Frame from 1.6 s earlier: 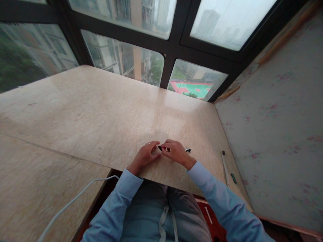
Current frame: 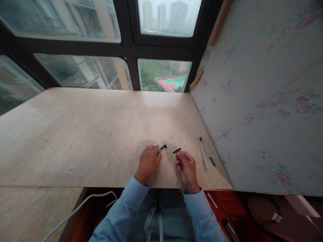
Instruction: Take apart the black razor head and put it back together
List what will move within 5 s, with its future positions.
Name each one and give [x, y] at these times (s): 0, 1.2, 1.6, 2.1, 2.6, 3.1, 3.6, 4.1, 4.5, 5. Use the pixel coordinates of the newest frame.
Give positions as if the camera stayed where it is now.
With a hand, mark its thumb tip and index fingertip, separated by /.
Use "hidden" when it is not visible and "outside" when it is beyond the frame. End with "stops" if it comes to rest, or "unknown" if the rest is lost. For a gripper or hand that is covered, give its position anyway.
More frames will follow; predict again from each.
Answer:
black razor blade cartridge: [177, 151] [176, 145] [172, 145] [170, 146] [170, 147] [168, 150] [167, 152] [168, 151] [168, 153] [177, 146]
left hand: [160, 153]/[160, 148] [161, 146]/[165, 147] [159, 146]/[161, 155] [157, 144]/[162, 152] [167, 148]/[166, 150] [165, 149]/[166, 151] [165, 151]/[165, 153] [164, 153]/[167, 151] [165, 155]/[167, 152] [163, 151]/[167, 148]
right hand: [178, 153]/[177, 155] [176, 146]/[178, 150] [172, 147]/[173, 150] [171, 147]/[171, 150] [170, 150]/[170, 153] [172, 147]/[167, 149] [170, 153]/[165, 150] [170, 151]/[165, 151] [170, 151]/[165, 151] [181, 145]/[174, 145]

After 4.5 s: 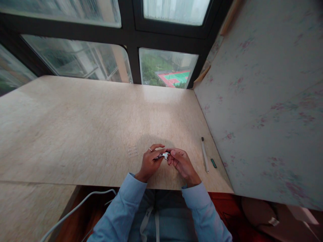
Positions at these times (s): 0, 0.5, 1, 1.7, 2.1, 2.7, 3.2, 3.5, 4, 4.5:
black razor blade cartridge: [169, 153] [178, 146] [174, 146] [174, 146] [172, 145] stops
black and silver razor handle: [160, 157] [164, 151] [161, 157] [166, 152] stops
right hand: [171, 152]/[165, 151] [183, 146]/[176, 145] [175, 149]/[174, 144] [178, 149]/[170, 144] [175, 149]/[169, 143] stops

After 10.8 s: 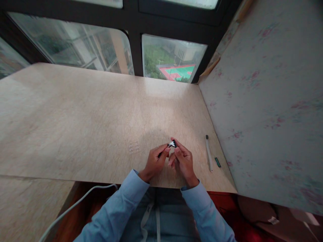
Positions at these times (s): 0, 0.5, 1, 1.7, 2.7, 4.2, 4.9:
black razor blade cartridge: [175, 143] [174, 144] [168, 140] [171, 142] [172, 143] [171, 138] [165, 146]
black and silver razor handle: [165, 150] [164, 150] [163, 152] [163, 157] [163, 156] [163, 152] [168, 166]
left hand: [169, 149]/[173, 150] [168, 149]/[172, 150] [164, 144]/[169, 144] [167, 145]/[169, 148] [167, 145]/[170, 148] [167, 147]/[170, 144] [173, 158]/[167, 151]
right hand: [175, 148]/[170, 138] [174, 148]/[172, 140] [174, 146]/[174, 139] [175, 145]/[172, 142] [176, 146]/[173, 144] [182, 147]/[179, 145] [187, 163]/[185, 157]

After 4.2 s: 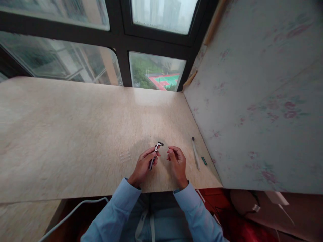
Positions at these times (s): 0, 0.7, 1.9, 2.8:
black razor blade cartridge: [160, 143] [154, 150] [163, 154] [187, 144]
black and silver razor handle: [154, 157] [159, 169] [166, 171] [188, 157]
left hand: [157, 152]/[160, 148] [162, 161]/[157, 156] [168, 164]/[165, 160] [190, 151]/[188, 148]
right hand: [170, 150]/[168, 148] [177, 165]/[174, 160] [190, 149]/[187, 138] unknown

